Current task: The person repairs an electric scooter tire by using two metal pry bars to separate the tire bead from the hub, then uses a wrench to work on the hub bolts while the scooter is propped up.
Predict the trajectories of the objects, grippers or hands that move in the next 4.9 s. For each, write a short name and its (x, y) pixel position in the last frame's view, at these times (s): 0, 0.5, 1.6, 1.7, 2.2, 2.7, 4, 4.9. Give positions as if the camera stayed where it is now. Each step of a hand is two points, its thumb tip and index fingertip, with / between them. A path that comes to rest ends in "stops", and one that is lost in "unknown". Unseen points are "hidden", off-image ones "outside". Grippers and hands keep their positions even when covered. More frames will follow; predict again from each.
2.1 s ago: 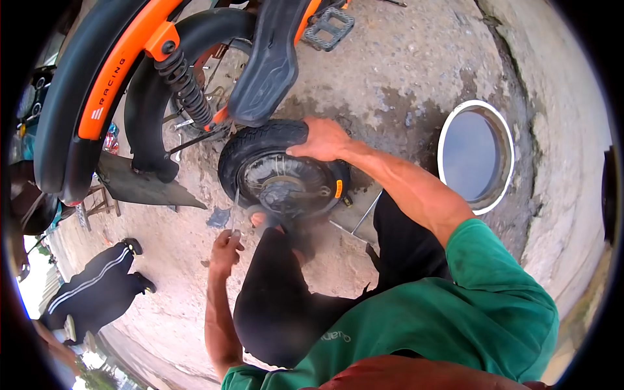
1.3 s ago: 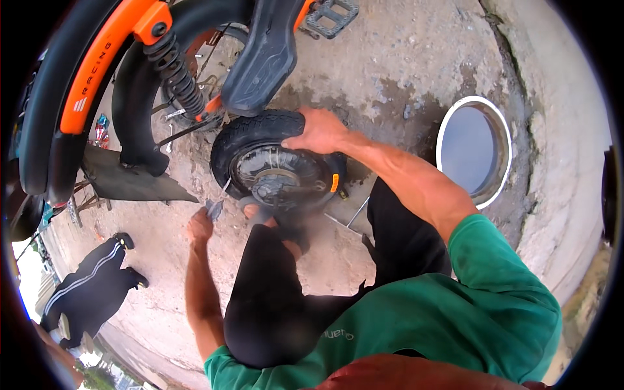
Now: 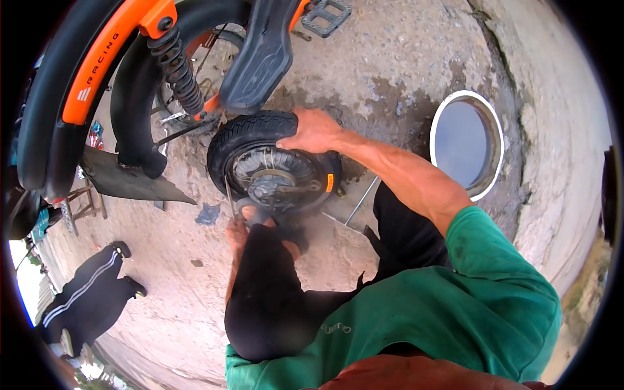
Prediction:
metal pry bar with red handle: (231, 203) (222, 201) (240, 212) (261, 196) (278, 179) (285, 181) (337, 191) (329, 197)
left hand: (233, 217)/(236, 220) (219, 215)/(220, 212) (227, 233)/(225, 227) (237, 215)/(236, 211) (255, 186)/(247, 186) (265, 192)/(254, 191) (362, 204)/(357, 197) (348, 210)/(344, 204)
right hand: (282, 145)/(296, 120) (283, 145)/(295, 122) (283, 145)/(297, 123) (282, 144)/(297, 120) (282, 147)/(298, 121) (282, 147)/(296, 124) (297, 155)/(308, 128) (297, 152)/(312, 128)

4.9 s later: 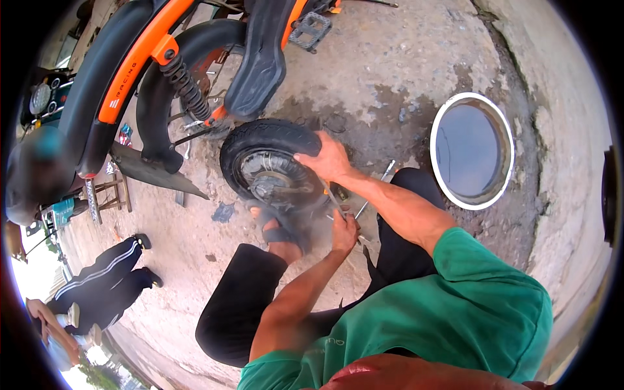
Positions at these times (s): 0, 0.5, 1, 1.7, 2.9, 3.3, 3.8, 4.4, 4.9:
metal pry bar with red handle: (333, 201) (340, 207) (335, 204) (330, 203) (284, 204) (284, 196) (284, 200) (308, 220) (339, 210)
left hand: (351, 214)/(348, 208) (354, 215)/(353, 214) (351, 216)/(351, 215) (351, 218)/(350, 218) (270, 214)/(257, 216) (266, 207)/(253, 208) (270, 211)/(258, 212) (311, 243)/(304, 245) (360, 228)/(360, 230)

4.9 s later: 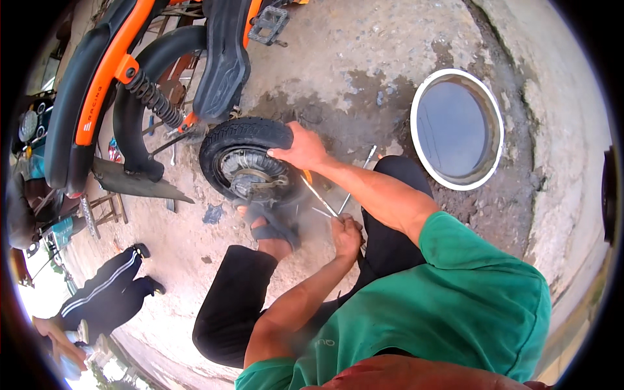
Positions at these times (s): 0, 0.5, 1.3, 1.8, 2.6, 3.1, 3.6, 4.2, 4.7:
scooter wheel with black tire and hub motor: (253, 167) (254, 167) (255, 166) (257, 166) (257, 167) (267, 155) (271, 151) stops
metal pry bar with red handle: (323, 201) (312, 208) (290, 209) (290, 209) (290, 209) (290, 209) (290, 209) (290, 209) (315, 169)
left hand: (347, 218)/(347, 219) (335, 232)/(322, 238) (219, 149)/(207, 137) (223, 150)/(210, 139) (222, 161)/(209, 145) (226, 164)/(214, 160) (233, 174)/(224, 172) (292, 225)/(288, 229) (335, 192)/(330, 192)
right hand: (271, 153)/(289, 131) (271, 153)/(289, 132) (274, 151)/(290, 129) (277, 150)/(291, 128) (286, 160)/(306, 137) (279, 133)/(290, 115) (266, 127)/(279, 104) stops

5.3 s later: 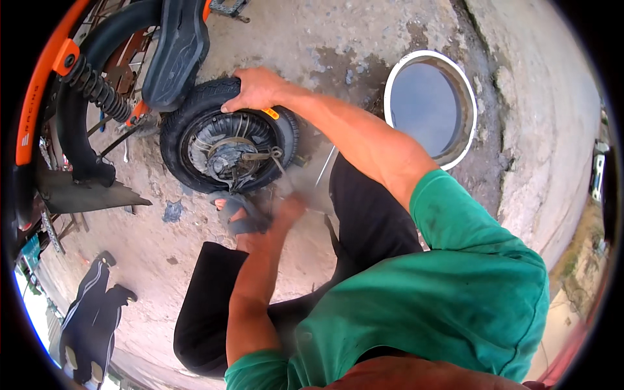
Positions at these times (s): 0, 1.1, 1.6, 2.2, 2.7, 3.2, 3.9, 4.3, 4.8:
metal pry bar with red handle: (286, 177) (241, 145) (257, 153) (306, 130) (313, 132) (316, 147) (238, 157) (247, 140) (248, 133)
left hand: (305, 199)/(300, 199) (222, 168)/(212, 177) (260, 182)/(256, 187) (347, 132)/(340, 128) (351, 139)/(338, 129) (344, 167)/(338, 161) (203, 175)/(209, 168) (209, 152)/(214, 147) (222, 139)/(218, 136)
right hand: (225, 112)/(236, 85) (231, 110)/(243, 84) (231, 111)/(243, 87) (226, 113)/(241, 85) (244, 104)/(257, 83) (242, 103)/(260, 83) (234, 108)/(254, 87) (238, 107)/(257, 86) (240, 107)/(259, 86)

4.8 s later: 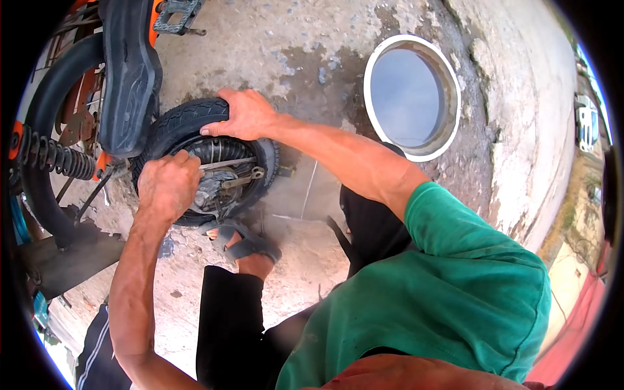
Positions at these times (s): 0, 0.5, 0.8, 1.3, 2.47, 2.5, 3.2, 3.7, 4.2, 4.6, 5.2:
metal pry bar with red handle: (219, 165) (220, 165) (226, 174) (219, 168) (281, 174) (280, 173) (285, 167) (282, 174) (283, 186) (273, 186) (263, 182)
left hand: (194, 174)/(188, 173) (199, 174)/(192, 176) (206, 187)/(202, 184) (200, 180)/(193, 176) (309, 177)/(308, 183) (314, 170)/(309, 177) (306, 165)/(317, 170) (296, 180)/(307, 190) (301, 192)/(309, 201) (294, 204)/(296, 205) (279, 193)/(285, 203)
right hand: (206, 134)/(221, 105) (205, 134)/(223, 105) (204, 136)/(221, 107) (199, 131)/(219, 105) (198, 142)/(215, 109) (197, 143)/(213, 110) (210, 134)/(220, 106) (232, 132)/(248, 106) (231, 133)/(249, 107) (226, 134)/(241, 111) (221, 134)/(239, 109)

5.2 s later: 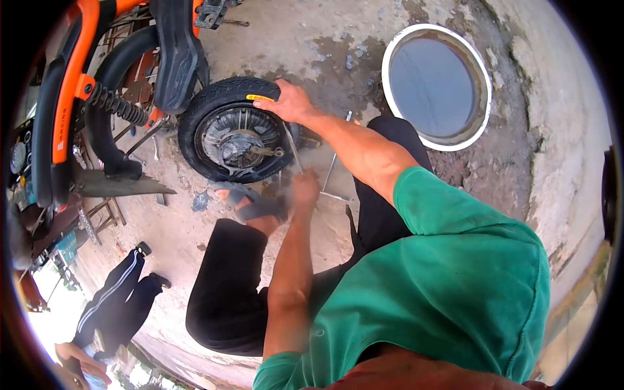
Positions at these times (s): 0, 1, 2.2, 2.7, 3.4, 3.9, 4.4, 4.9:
metal pry bar with red handle: (296, 156) (257, 162) (255, 134) (264, 155) (287, 172) (300, 169) (313, 156) (309, 157)
left hand: (309, 167)/(314, 178) (237, 185)/(232, 185) (244, 137)/(233, 137) (259, 163)/(254, 159) (293, 183)/(294, 192) (315, 182)/(312, 189) (334, 165)/(325, 163) (333, 167)/(321, 164)

